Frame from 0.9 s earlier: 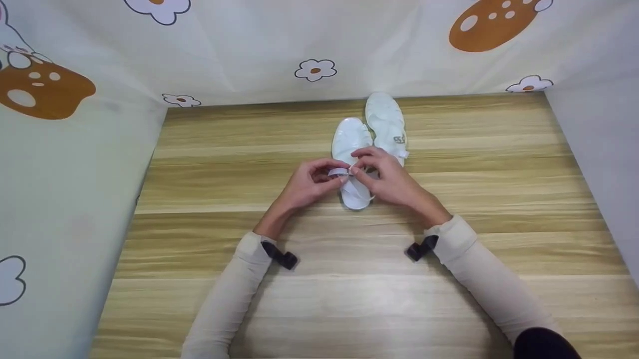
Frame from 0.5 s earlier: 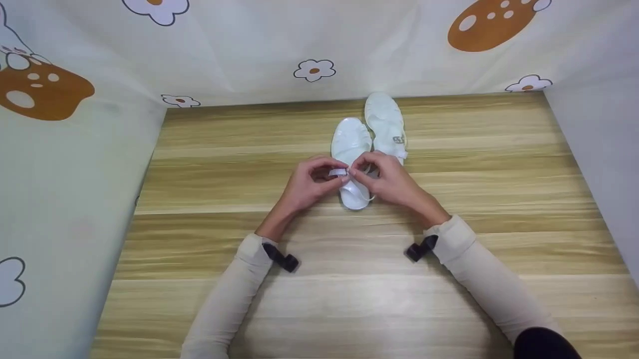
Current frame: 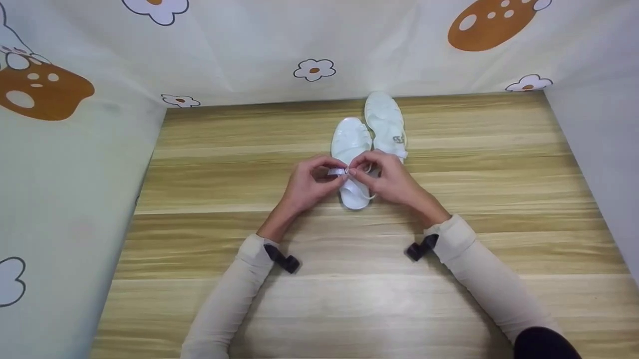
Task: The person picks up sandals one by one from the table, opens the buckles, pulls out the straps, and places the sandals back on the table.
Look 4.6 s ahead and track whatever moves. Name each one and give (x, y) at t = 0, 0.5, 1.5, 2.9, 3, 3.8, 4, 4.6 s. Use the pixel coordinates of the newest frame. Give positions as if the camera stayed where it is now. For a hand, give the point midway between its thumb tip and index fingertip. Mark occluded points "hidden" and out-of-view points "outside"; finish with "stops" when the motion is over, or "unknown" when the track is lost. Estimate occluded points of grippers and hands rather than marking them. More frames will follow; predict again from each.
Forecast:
left hand: (342, 175) (340, 175) (340, 175) (338, 173) (338, 173) (331, 170) (334, 170) (328, 167)
right hand: (346, 174) (349, 173) (349, 171) (352, 162) (352, 162) (371, 163) (374, 173) (364, 175)

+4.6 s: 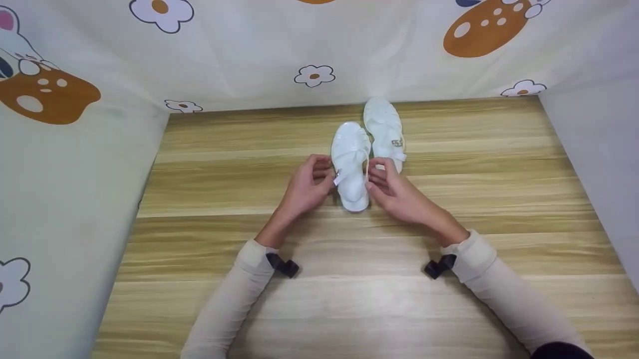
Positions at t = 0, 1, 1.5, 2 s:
white strappy sandal: (351, 167) (343, 150) (344, 139) (344, 141)
left hand: (328, 170) (327, 155) (328, 144) (330, 145)
right hand: (364, 178) (353, 158) (350, 142) (349, 143)

